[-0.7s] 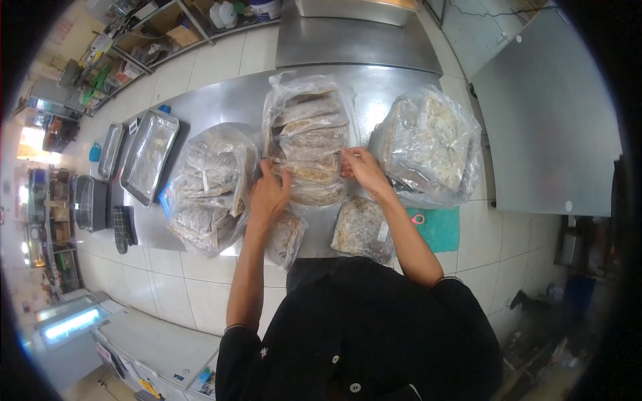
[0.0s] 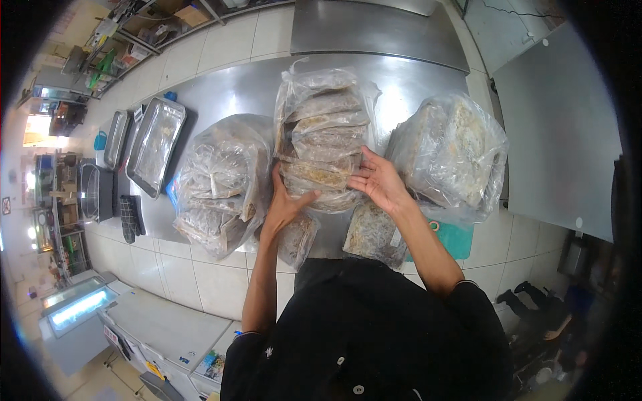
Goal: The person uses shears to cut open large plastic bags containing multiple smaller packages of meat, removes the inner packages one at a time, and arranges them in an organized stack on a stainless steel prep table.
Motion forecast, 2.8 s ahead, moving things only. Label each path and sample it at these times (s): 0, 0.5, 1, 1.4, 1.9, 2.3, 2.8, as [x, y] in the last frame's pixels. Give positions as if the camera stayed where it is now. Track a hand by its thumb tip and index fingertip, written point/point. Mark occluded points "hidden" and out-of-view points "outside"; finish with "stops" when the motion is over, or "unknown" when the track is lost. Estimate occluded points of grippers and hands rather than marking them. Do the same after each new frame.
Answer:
large clear bag of flat meat packages in a row: [325, 128] [318, 119] [326, 114] [327, 107] stops
small bunch of wrapped meat packages: [326, 198] [318, 188] [332, 184] [337, 176] stops
left hand: [318, 194]/[280, 163] [305, 188]/[282, 160] [321, 188]/[309, 165] [326, 182]/[305, 158] stops
right hand: [365, 148]/[352, 157] [339, 135]/[330, 134] [344, 147]/[337, 145] [362, 144]/[356, 143] [350, 145]/[345, 137] [345, 162]/[343, 143] [343, 163]/[340, 159]

